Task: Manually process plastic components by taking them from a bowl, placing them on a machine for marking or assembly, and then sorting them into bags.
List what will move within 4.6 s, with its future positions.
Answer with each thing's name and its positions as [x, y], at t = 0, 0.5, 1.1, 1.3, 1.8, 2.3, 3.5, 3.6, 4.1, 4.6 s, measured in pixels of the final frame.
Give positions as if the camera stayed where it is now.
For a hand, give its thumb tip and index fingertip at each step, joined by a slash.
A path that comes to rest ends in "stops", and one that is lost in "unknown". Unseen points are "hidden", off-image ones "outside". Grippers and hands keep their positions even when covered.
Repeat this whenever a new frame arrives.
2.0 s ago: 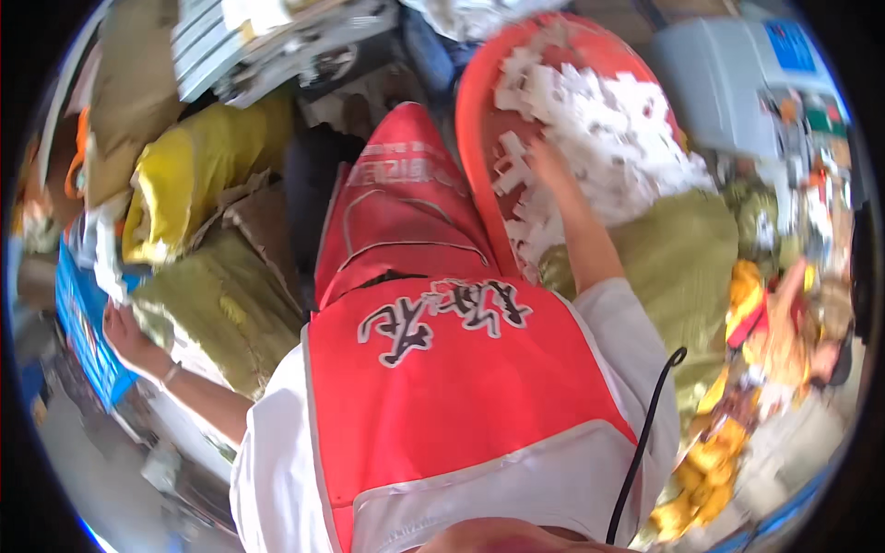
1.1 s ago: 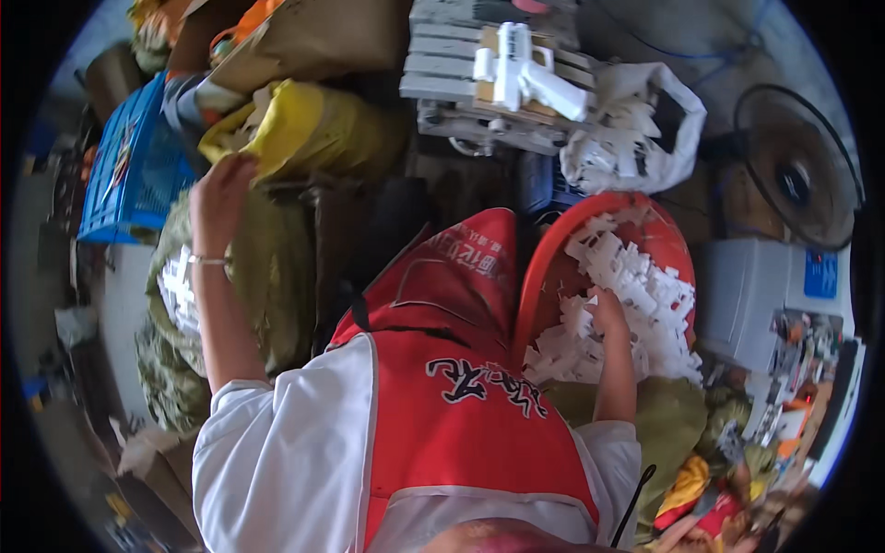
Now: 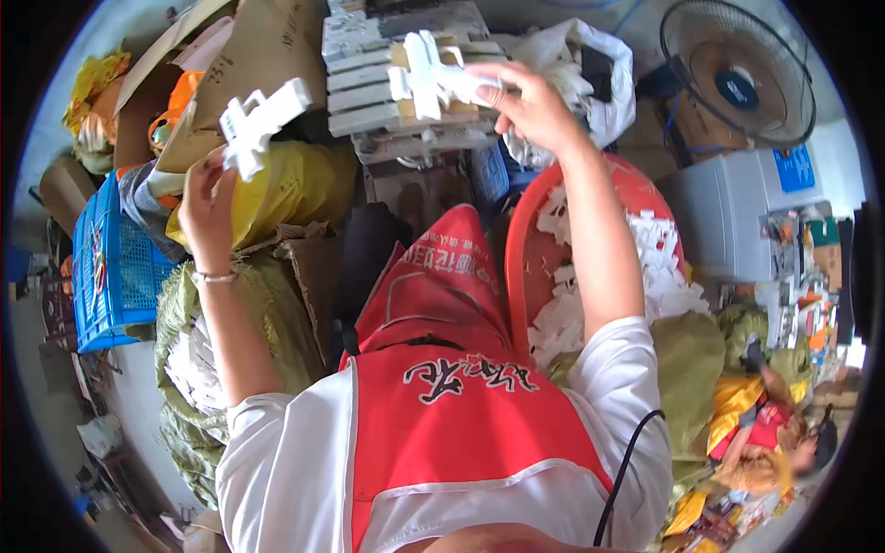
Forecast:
white plastic toy gun shell: [260, 124] [167, 241] hidden hidden hidden hidden hidden hidden hidden hidden
white plastic toy gun shell: [437, 77] [436, 81] [436, 81] [436, 81] [436, 81] [373, 38] hidden hidden hidden hidden
white plastic toy gun shell: hidden hidden hidden [598, 259] [583, 234] [528, 71] [437, 91] [437, 91] [437, 91] [436, 77]
white plastic toy gun shell: hidden hidden hidden hidden hidden hidden [573, 229] [574, 229] [556, 267] [605, 206]
left hand: [228, 170]/[221, 156] [152, 285]/[149, 279] [150, 350]/[143, 345] [168, 277]/[162, 269] [366, 109]/[361, 82] [326, 79]/[315, 59] [159, 298]/[152, 284] [175, 269]/[170, 254] [317, 150]/[315, 138] [396, 92]/[389, 63]
right hand: [485, 91]/[477, 71] [587, 259]/[592, 249] [604, 283]/[623, 267] [591, 282]/[614, 264] [577, 263]/[593, 232] [544, 120]/[551, 79] [554, 259]/[554, 239] [552, 260]/[553, 240] [570, 284]/[574, 263] [615, 234]/[619, 220]

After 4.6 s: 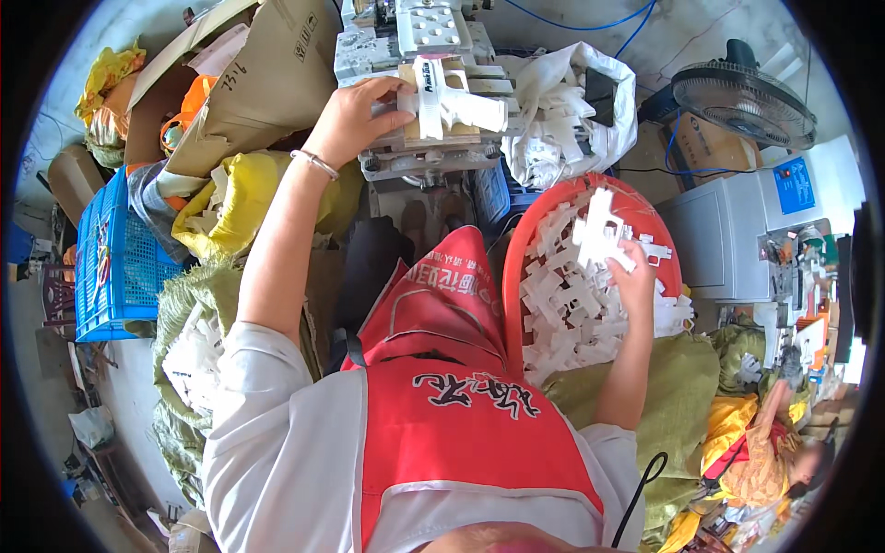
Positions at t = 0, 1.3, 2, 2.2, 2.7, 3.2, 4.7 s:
white plastic toy gun shell: [447, 102] [259, 147] [159, 324] hidden hidden hidden hidden
white plastic toy gun shell: [603, 232] [451, 104] [448, 116] [448, 116] [448, 116] [448, 101] [167, 296]
white plastic toy gun shell: hidden hidden hidden hidden [556, 288] [598, 215] [452, 107]
left hand: [408, 114]/[403, 85] [223, 202]/[219, 181] [144, 353]/[140, 348] [146, 360]/[140, 353] [229, 204]/[228, 190] [407, 113]/[407, 82] [160, 337]/[153, 332]
right hand: [612, 260]/[617, 246] [494, 139]/[479, 106] [544, 296]/[555, 282] [542, 277]/[558, 270] [568, 295]/[574, 281] [617, 241]/[619, 228] [586, 276]/[601, 260]

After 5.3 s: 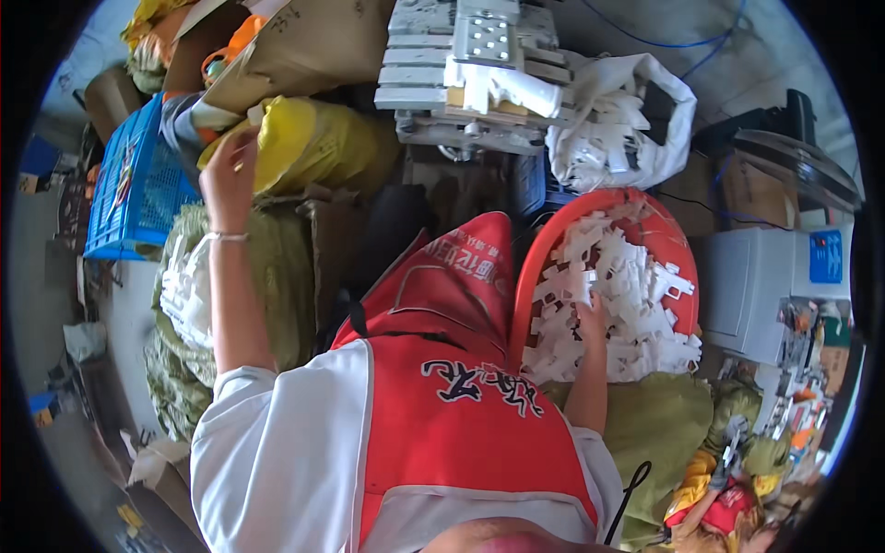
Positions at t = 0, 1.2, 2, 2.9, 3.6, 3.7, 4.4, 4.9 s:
white plastic toy gun shell: [501, 86] [325, 84] [293, 101] [190, 213] hidden hidden hidden hidden
white plastic toy gun shell: [579, 283] [503, 63] [496, 75] [515, 82] [515, 82] [515, 82] [388, 42] [236, 139]
white plastic toy gun shell: hidden hidden hidden hidden [634, 284] [644, 273] [512, 70] [505, 84]
left hand: [250, 143]/[251, 131] [283, 122]/[275, 116] [259, 147]/[255, 146] [179, 259]/[171, 252] [357, 110]/[354, 95] [422, 89]/[421, 65] [341, 76]/[321, 76] [211, 182]/[205, 184]
right hand: [581, 300]/[588, 292] [547, 115]/[537, 82] [530, 110]/[521, 74] [586, 314]/[595, 315] [636, 302]/[628, 292] [647, 295]/[638, 282] [547, 110]/[545, 73] [598, 232]/[600, 226]

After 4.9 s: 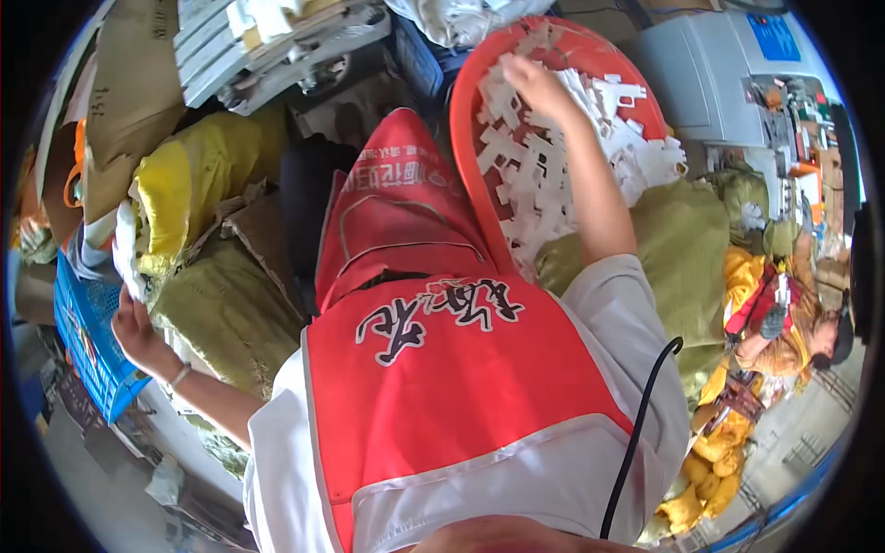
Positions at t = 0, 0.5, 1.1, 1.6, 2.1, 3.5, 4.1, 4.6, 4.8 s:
white plastic toy gun shell: [127, 249] [178, 357] hidden hidden hidden hidden hidden hidden hidden
white plastic toy gun shell: [267, 14] [267, 14] [267, 14] outside [149, 135] hidden hidden hidden hidden
white plastic toy gun shell: hidden hidden [517, 149] [557, 30] outside [303, 0] outside [185, 85] [137, 228]
white plastic toy gun shell: hidden hidden hidden hidden hidden [517, 160] [546, 92] outside outside
left hand: [137, 299]/[134, 304] [186, 399]/[180, 398] [163, 178]/[158, 171] [249, 28]/outside [153, 184]/[138, 179] [144, 237]/[138, 227] [257, 29]/[240, 1] [160, 147]/[143, 141] [146, 277]/[133, 279]
right hand: [505, 76]/[505, 69] [519, 157]/[527, 135] [538, 147]/[534, 144] [567, 64]/[568, 38] outside [535, 166]/[527, 156] [554, 124]/[553, 101] outside outside

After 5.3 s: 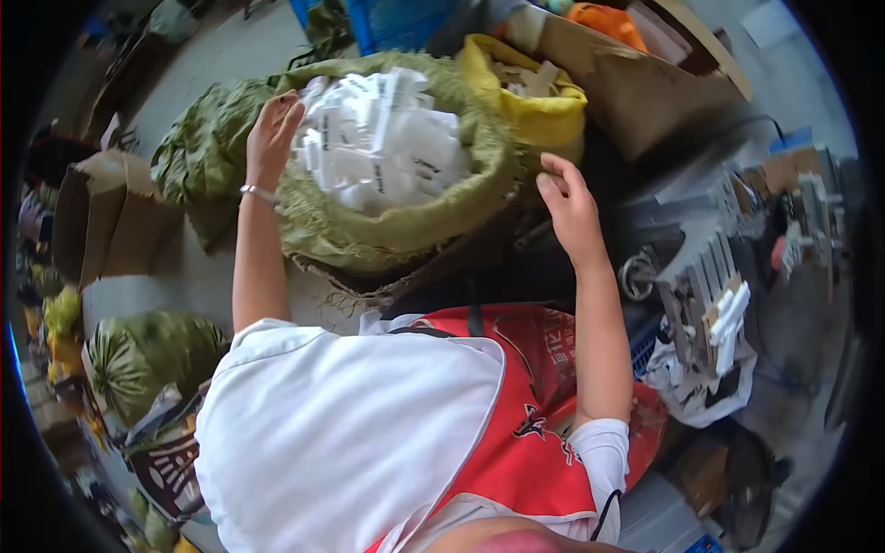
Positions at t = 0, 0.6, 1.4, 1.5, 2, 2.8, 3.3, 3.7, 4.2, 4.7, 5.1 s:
white plastic toy gun shell: [727, 325] [727, 325] [727, 325] [727, 325] [727, 325] [740, 325] [688, 183] [570, 80] [369, 107] hidden hidden
white plastic toy gun shell: hidden hidden hidden hidden [599, 407] [670, 437] [743, 346] [733, 343] stops
white plastic toy gun shell: hidden hidden hidden hidden hidden hidden hidden hidden hidden [588, 437] [659, 437]
green woven sack of white parts: [387, 159] [352, 167] [387, 167] [361, 176] [414, 182] stops
left hand: [302, 111]/[294, 102] [214, 172]/[212, 151] [205, 180]/[212, 161] [217, 169]/[217, 160] [450, 91]/[458, 77] [719, 283]/[740, 276] [627, 145]/[642, 134] [501, 72]/[505, 56] [321, 100]/[315, 81] [656, 199]/[668, 192] [714, 298]/[733, 286]
right hand: [540, 179]/[545, 161] [494, 154]/[475, 139] [554, 191]/[550, 170] [516, 213]/[524, 190] [582, 405]/[589, 403] [647, 446]/[655, 436] [713, 353]/[730, 338] [600, 389]/[611, 385] [572, 383]/[589, 380] [570, 448]/[582, 445] [636, 458]/[647, 452]

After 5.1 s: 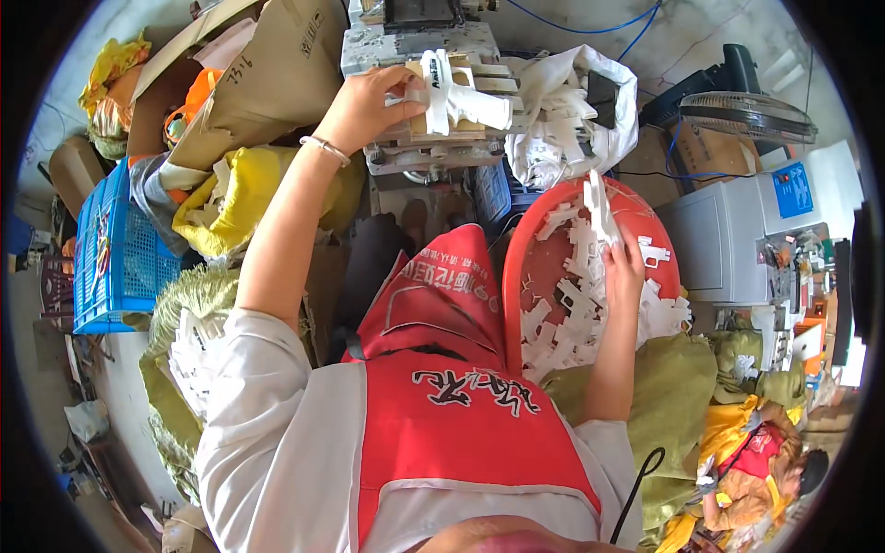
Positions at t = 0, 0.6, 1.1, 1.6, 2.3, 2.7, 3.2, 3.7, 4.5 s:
white plastic toy gun shell: [454, 97] [419, 67] [300, 132] [192, 216] hidden hidden hidden hidden hidden
white plastic toy gun shell: [600, 209] [532, 71] [455, 100] [455, 100] [455, 100] [455, 100] [455, 100] [408, 55] [156, 320]
white plastic toy gun shell: hidden hidden hidden hidden [528, 267] [553, 250] [546, 273] [568, 116] [489, 83]
left hand: [418, 107]/[414, 77] [373, 92]/[362, 82] [243, 177]/[243, 163] [165, 256]/[163, 257] [131, 328]/[129, 326] [171, 265]/[173, 257] [370, 123]/[366, 99] [360, 91]/[351, 72] [156, 370]/[146, 361]
right hand: [615, 243]/[619, 225] [557, 117]/[557, 94] [526, 125]/[522, 107] [579, 277]/[586, 266] [532, 285]/[531, 274] [546, 266]/[545, 254] [563, 277]/[561, 276] [580, 162]/[586, 133] [599, 192]/[595, 179]

